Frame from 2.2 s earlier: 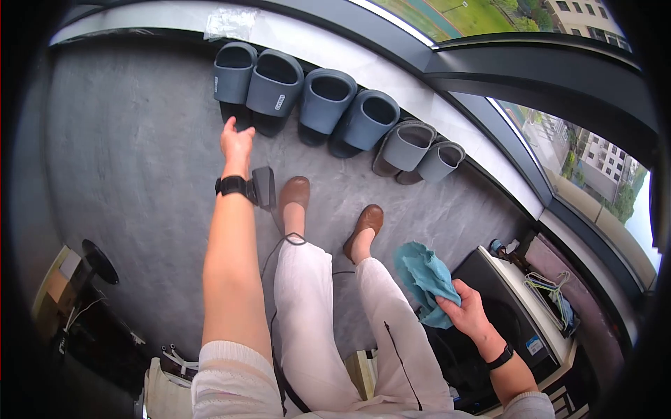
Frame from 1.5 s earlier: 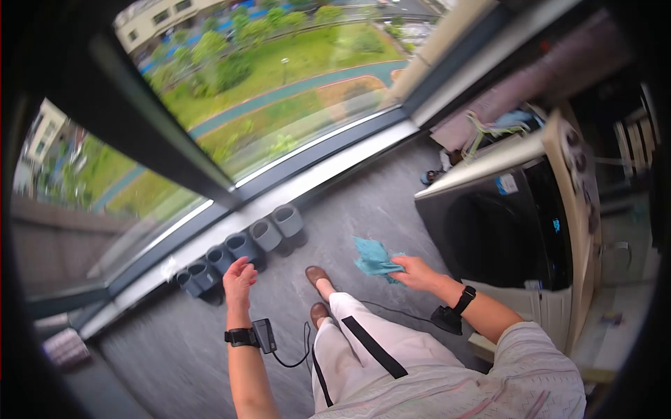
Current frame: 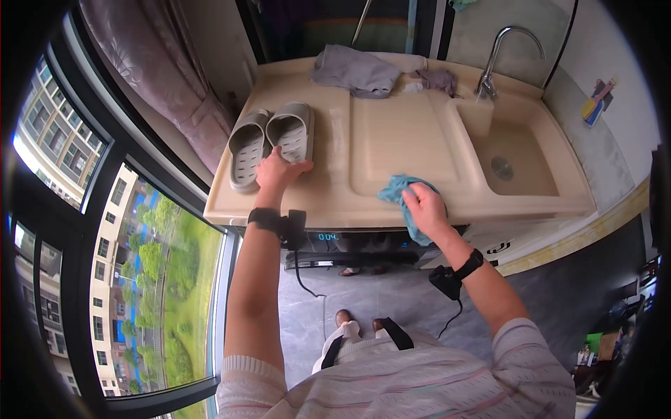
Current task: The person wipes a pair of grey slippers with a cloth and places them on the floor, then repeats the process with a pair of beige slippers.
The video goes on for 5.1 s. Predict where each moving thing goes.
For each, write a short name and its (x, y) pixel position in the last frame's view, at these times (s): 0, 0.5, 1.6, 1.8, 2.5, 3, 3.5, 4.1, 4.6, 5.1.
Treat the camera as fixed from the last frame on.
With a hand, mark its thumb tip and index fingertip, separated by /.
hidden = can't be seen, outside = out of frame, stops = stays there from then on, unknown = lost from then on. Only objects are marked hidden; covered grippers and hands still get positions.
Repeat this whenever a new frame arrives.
teal cloth: (407, 201) (350, 179) (383, 159) (337, 171) (318, 178) (316, 179) (317, 212) (362, 132) (375, 133) (410, 162)
beige slipper: (292, 133) (320, 164) (323, 190) (315, 182) (306, 171) (310, 182) (292, 183) (346, 211) (345, 198) (310, 169)
left hand: (303, 169)/(275, 149) (327, 212)/(325, 194) (291, 200)/(333, 186) (293, 189)/(320, 178) (279, 192)/(303, 179) (289, 194)/(309, 182) (264, 195)/(291, 179) (307, 237)/(346, 221) (326, 234)/(333, 206) (289, 163)/(269, 146)
right hand: (402, 195)/(404, 188) (348, 159)/(339, 142) (387, 128)/(385, 122) (348, 184)/(340, 160) (322, 221)/(313, 209) (325, 197)/(321, 190) (351, 224)/(344, 217) (362, 137)/(356, 127) (367, 132)/(366, 125) (425, 131)/(415, 133)

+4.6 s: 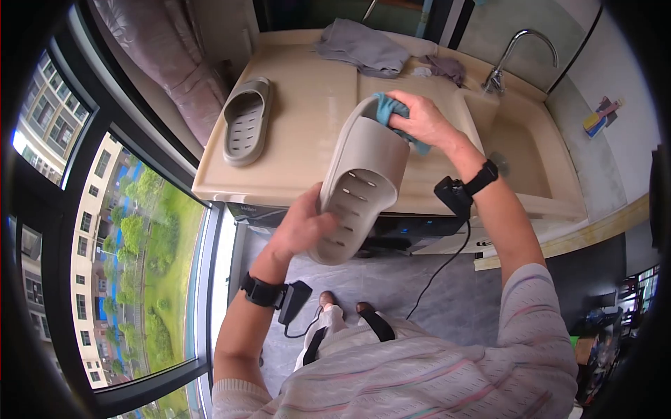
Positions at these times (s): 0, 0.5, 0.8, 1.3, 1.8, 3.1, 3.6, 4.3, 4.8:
teal cloth: (394, 113) (425, 148) (413, 146) (264, 136) (262, 131) (446, 181) (321, 265) (234, 316) (188, 318)
beige slipper: (360, 180) (320, 145) (320, 145) (320, 145) (320, 145) (345, 170) (299, 329) (238, 358) (201, 346)
beige slipper: (246, 120) (246, 120) (246, 113) (268, 120) (266, 121) (310, 116) (258, 286) (207, 330) (171, 317)
left hand: (336, 218)/(343, 187) (294, 137)/(272, 116) (263, 151)/(230, 126) (273, 182)/(247, 148) (273, 179)/(234, 150) (318, 151)/(314, 140) (292, 309)/(282, 297) (224, 345)/(220, 336) (198, 342)/(201, 334)
right hand: (387, 111)/(385, 104) (444, 118)/(432, 119) (439, 118)/(423, 111) (263, 162)/(261, 151) (260, 159)/(258, 152) (455, 189)/(448, 174) (304, 243)/(290, 215) (220, 300)/(222, 299) (203, 330)/(201, 329)

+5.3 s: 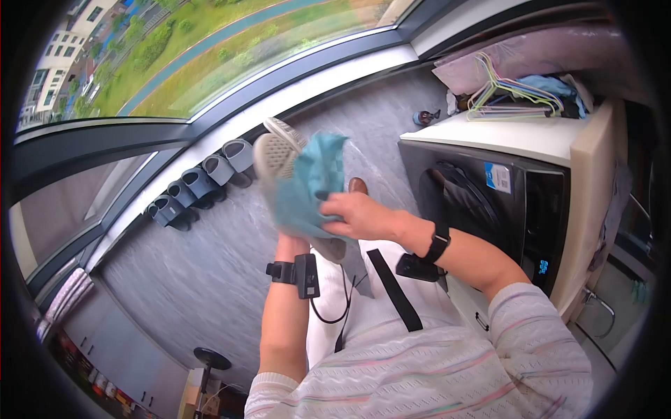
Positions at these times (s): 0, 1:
teal cloth: (311, 186) (365, 192)
beige slipper: (281, 178) (291, 134)
beige slipper: (287, 132) (259, 138)
left hand: (282, 191)/(295, 181) (276, 141)/(276, 142)
right hand: (334, 227)/(332, 217) (374, 198)/(375, 196)

